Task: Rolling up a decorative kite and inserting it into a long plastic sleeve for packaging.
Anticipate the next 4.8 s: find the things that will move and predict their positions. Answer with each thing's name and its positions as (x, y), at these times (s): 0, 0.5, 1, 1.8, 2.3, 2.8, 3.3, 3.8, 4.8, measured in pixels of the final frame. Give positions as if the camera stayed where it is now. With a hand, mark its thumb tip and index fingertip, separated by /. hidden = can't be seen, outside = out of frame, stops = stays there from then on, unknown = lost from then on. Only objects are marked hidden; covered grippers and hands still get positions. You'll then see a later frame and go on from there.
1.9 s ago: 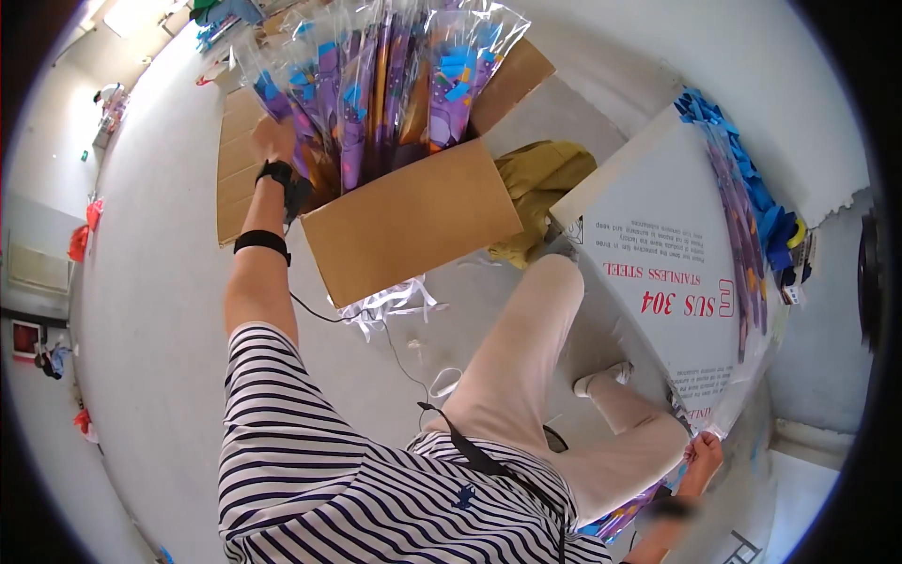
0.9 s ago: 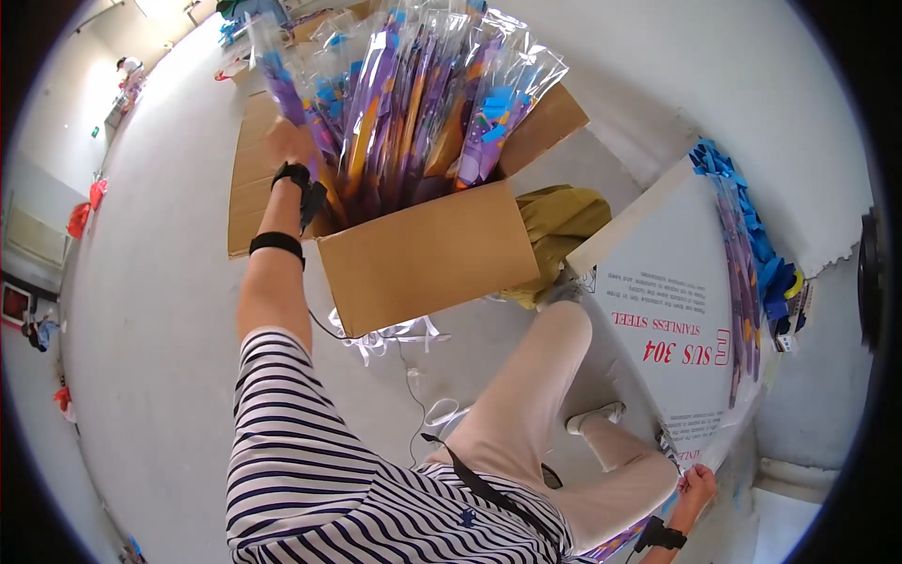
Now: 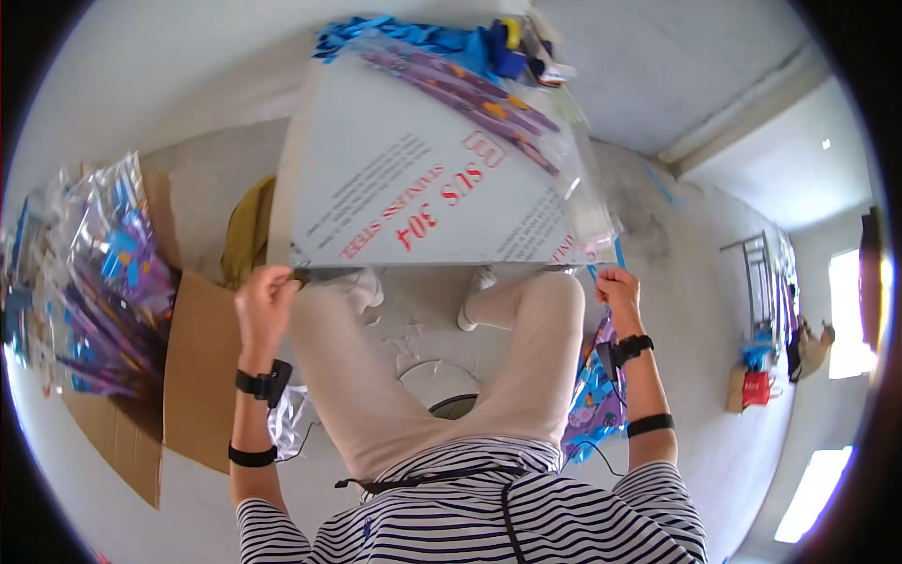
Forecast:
purple patterned kite with blue tails: (472, 113) (472, 113) (472, 113) (472, 113) (472, 113) (472, 113) (462, 120) (428, 159) (417, 174)
long clear plastic sleeve: (472, 113) (472, 113) (472, 113) (472, 113) (472, 113) (472, 113) (462, 120) (428, 159) (417, 180)
left hand: (292, 284)/(288, 272) (560, 245)/(574, 224) (571, 234)/(576, 222) (576, 225)/(572, 220) (577, 215)/(569, 212) (570, 207)/(566, 207) (549, 186)/(545, 185) (475, 251)/(473, 249) (430, 275)/(428, 277)
right hand: (598, 278)/(597, 278) (598, 297)/(597, 297) (593, 297)/(591, 296) (591, 298)/(588, 296) (612, 260)/(609, 257) (602, 268)/(599, 267) (600, 253)/(598, 252) (547, 263)/(549, 258) (500, 267)/(497, 266)

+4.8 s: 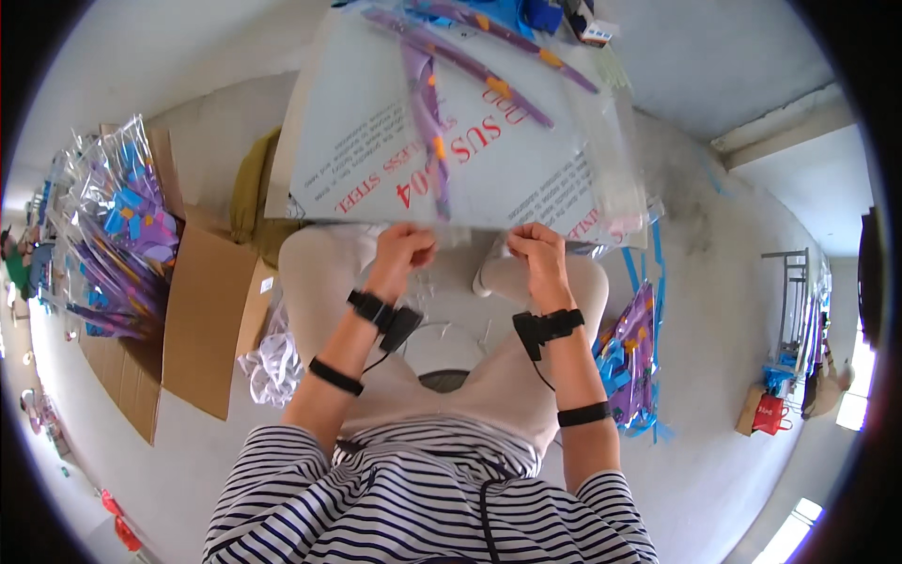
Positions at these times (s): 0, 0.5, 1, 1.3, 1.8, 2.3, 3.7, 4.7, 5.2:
purple patterned kite with blue tails: (430, 127) (413, 138) (327, 171) (349, 138) (368, 164) (361, 173) (349, 174) (348, 165) (343, 167)
long clear plastic sleeve: (430, 133) (413, 144) (328, 175) (352, 143) (374, 175) (369, 186) (358, 189) (355, 173) (352, 176)
left hand: (430, 236)/(428, 238) (420, 263)/(419, 260) (367, 329)/(373, 334) (425, 259)/(428, 265) (411, 264)/(415, 261) (404, 267)/(405, 267) (405, 222)/(398, 214) outside outside
right hand: (509, 235)/(507, 233) (444, 124)/(444, 121) (458, 62)/(458, 63) (470, 190)/(466, 189) (466, 268)/(462, 267) (458, 272)/(455, 267) (473, 293)/(469, 290) (467, 261)/(463, 257) (464, 258)/(462, 252)

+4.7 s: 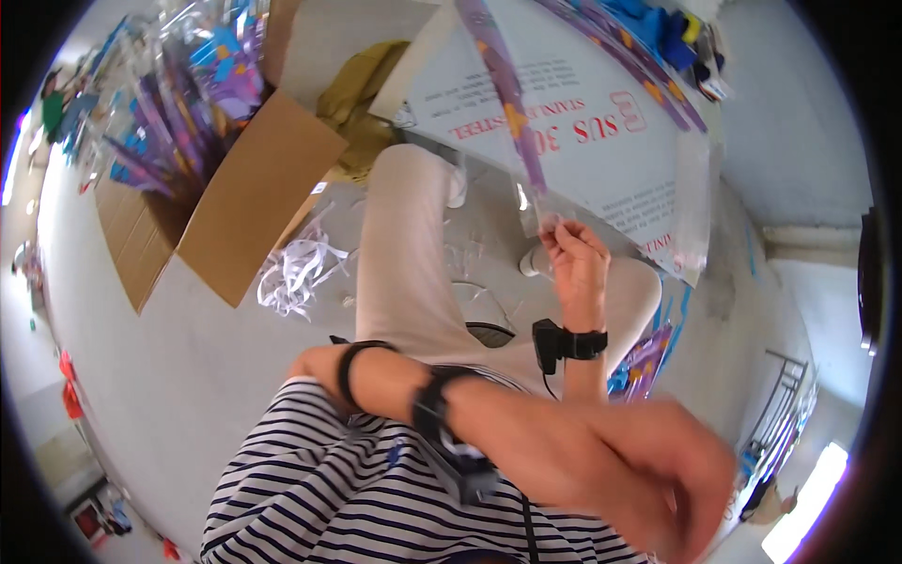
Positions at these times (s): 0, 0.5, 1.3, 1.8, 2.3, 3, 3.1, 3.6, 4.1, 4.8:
purple patterned kite with blue tails: (507, 92) (501, 90) (491, 95) (471, 98) (447, 106) stops
long clear plastic sleeve: (510, 102) (505, 101) (495, 106) (472, 112) (446, 117) stops
left hand: (656, 533)/(679, 529) outside (531, 283)/(540, 277) (467, 234)/(468, 234) (423, 241)/(420, 229) (421, 235)/(419, 230) (421, 233)/(420, 229) (413, 240)/(413, 235) (414, 238)/(413, 236) (414, 257)/(412, 253)
right hand: (563, 227)/(561, 223) (560, 224)/(560, 218) (539, 229)/(537, 222) (513, 237)/(512, 232) (468, 205)/(468, 198) (458, 217)/(460, 212) (457, 216)/(459, 210) (442, 209)/(443, 203) stops

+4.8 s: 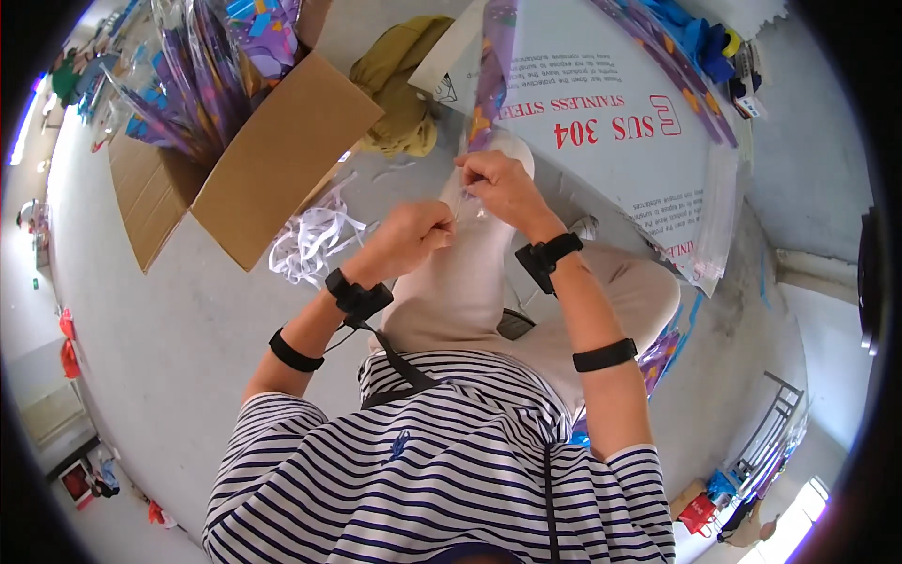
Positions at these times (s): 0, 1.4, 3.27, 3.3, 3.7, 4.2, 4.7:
purple patterned kite with blue tails: (493, 78) (494, 81) (489, 93) (489, 93) (491, 93) (490, 94) (496, 101)
long clear plastic sleeve: (490, 90) (491, 94) (484, 108) (485, 108) (486, 107) (485, 109) (493, 116)
left hand: (445, 233)/(443, 228) (439, 237)/(440, 234) (435, 250)/(438, 244) stops
right hand: (473, 188)/(475, 183) (465, 185)/(468, 182) (457, 252)/(458, 247) (457, 252)/(459, 248) (457, 254)/(461, 250) (456, 253)/(460, 248) (486, 285)/(487, 280)

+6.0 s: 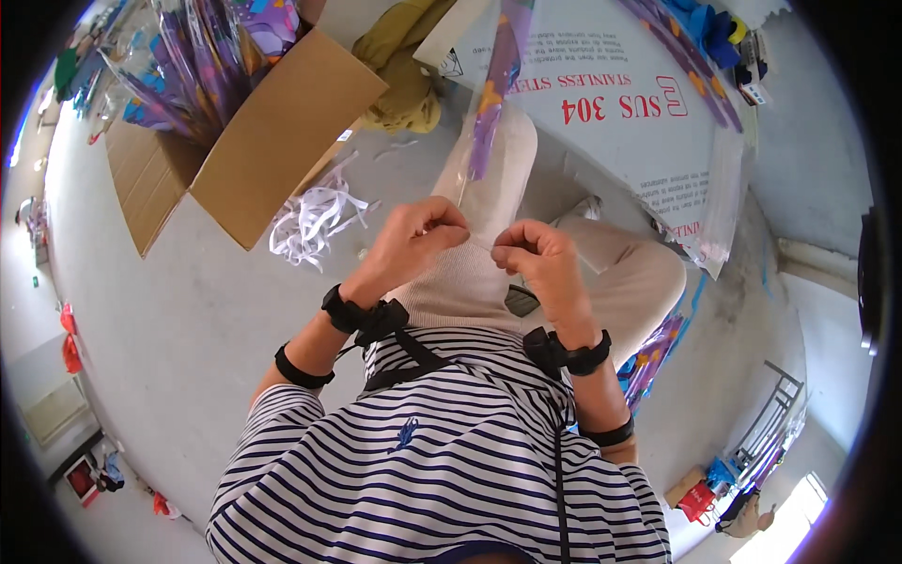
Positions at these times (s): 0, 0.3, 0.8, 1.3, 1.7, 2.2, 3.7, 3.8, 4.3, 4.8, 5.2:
purple patterned kite with blue tails: (498, 76) (499, 78) (497, 81) (495, 81) (506, 75) (592, 73) (596, 60) (594, 57) (590, 54) (619, 104) (624, 152)
long clear plastic sleeve: (493, 90) (497, 92) (496, 95) (496, 95) (512, 88) (646, 98) (631, 64) (629, 60) (612, 38) (618, 52) (611, 51)
left hand: (462, 239)/(461, 237) (452, 226)/(448, 224) (444, 223)/(441, 221) (437, 216)/(430, 212) (463, 221)/(448, 217) (608, 220)/(592, 218) (613, 143)/(625, 118) (612, 143)/(624, 118) (596, 139)/(615, 107) (589, 131)/(613, 95) (589, 131)/(613, 100)
right hand: (496, 254)/(493, 249) (501, 247)/(501, 245) (491, 246)/(496, 249) (517, 231)/(516, 242) (499, 228)/(498, 236) (622, 229)/(610, 228) (629, 195)/(627, 194) (626, 193)/(625, 192) (640, 210)/(641, 212) (675, 254)/(677, 255) (681, 310)/(682, 309)

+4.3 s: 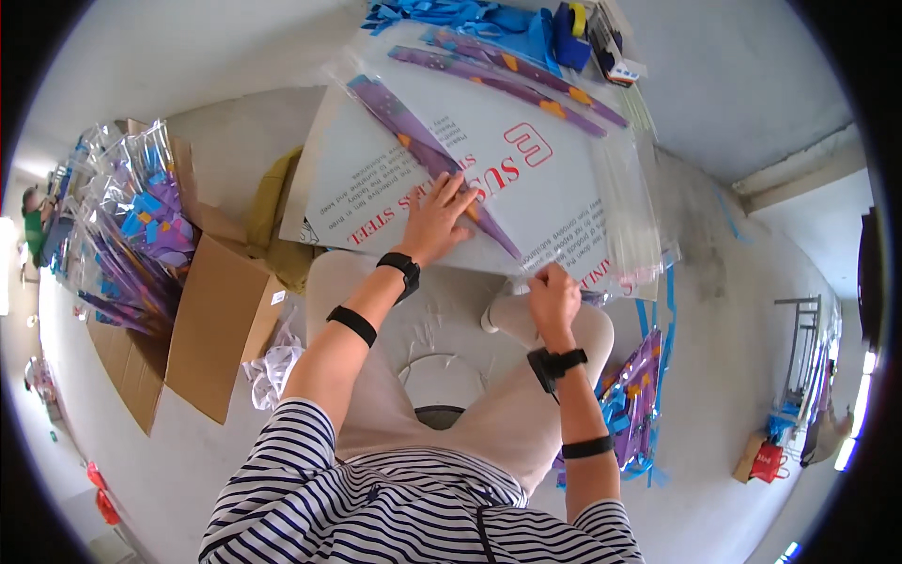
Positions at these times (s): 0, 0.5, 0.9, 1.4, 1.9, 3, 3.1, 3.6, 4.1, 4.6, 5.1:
purple patterned kite with blue tails: (427, 152) (472, 189) (505, 227) (491, 220) (637, 351) (685, 236) (680, 219) (594, 197) (504, 209) (526, 211) (575, 211)
long clear plastic sleeve: (416, 141) (430, 150) (422, 154) (408, 133) (365, 113) (562, 66) (562, 75) (597, 116) (597, 116) (597, 116) hidden
left hand: (469, 231)/(474, 190) (460, 227)/(467, 180) (460, 228)/(469, 184) (420, 164)/(405, 140) (402, 161)/(386, 132) (507, 43)/(519, 33) (528, 49)/(539, 33) (603, 217)/(589, 207) (513, 293)/(527, 261) (525, 319)/(546, 278) (542, 290)/(534, 213)
right hand: (538, 280)/(540, 280) (589, 305)/(592, 305) (624, 351)/(627, 348) (577, 317)/(582, 315) (688, 457)/(693, 446) (690, 388)/(690, 382) (687, 377)/(685, 372) (593, 350)/(599, 351) (552, 338)/(576, 324) (534, 248)/(561, 233) (602, 153)/(624, 172)

